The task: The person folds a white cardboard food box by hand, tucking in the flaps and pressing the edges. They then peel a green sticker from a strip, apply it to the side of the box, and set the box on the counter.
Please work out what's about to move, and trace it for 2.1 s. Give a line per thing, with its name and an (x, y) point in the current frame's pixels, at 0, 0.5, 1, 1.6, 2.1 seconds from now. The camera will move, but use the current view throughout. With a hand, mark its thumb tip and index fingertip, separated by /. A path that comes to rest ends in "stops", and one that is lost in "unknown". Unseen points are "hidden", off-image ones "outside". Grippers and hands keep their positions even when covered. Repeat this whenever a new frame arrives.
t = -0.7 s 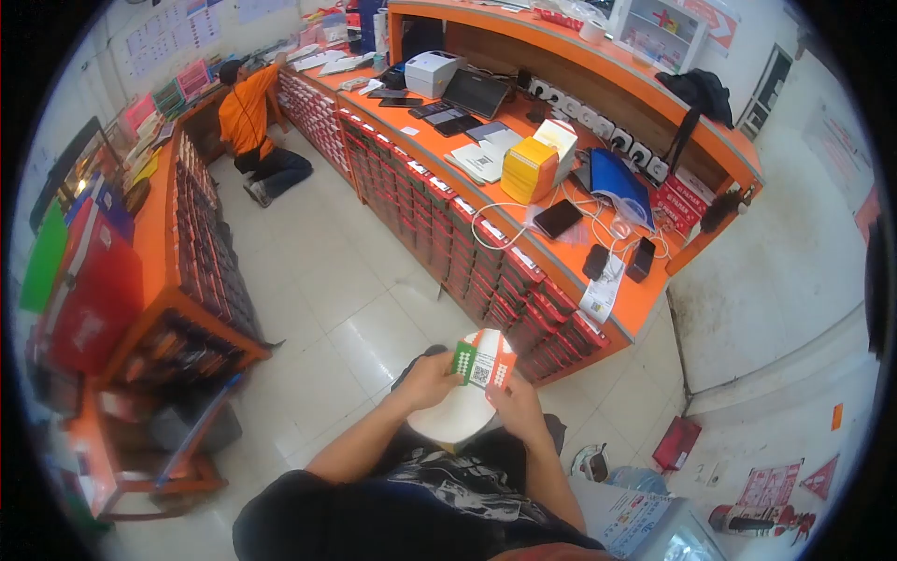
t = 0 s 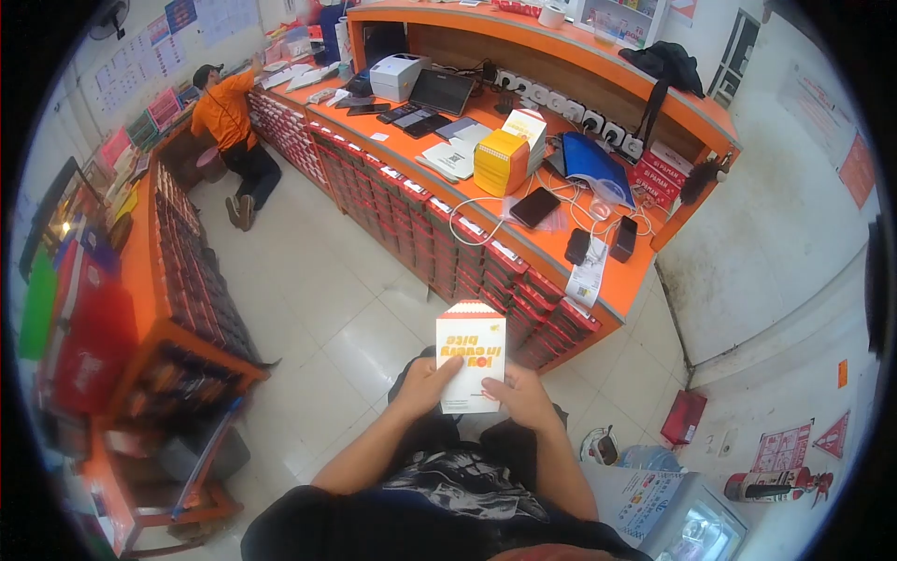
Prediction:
white and yellow cardboard food box: (471, 359) (474, 371) (509, 133) (509, 146) (512, 143)
left hand: (460, 369)/(467, 365) (461, 350)/(456, 335) (495, 124)/(492, 119) (502, 128)/(507, 143) (464, 177)/(456, 168)
right hand: (485, 383)/(481, 366) (508, 348)/(499, 335) (506, 138)/(532, 126) (511, 137)/(528, 145) (535, 298)/(533, 301)

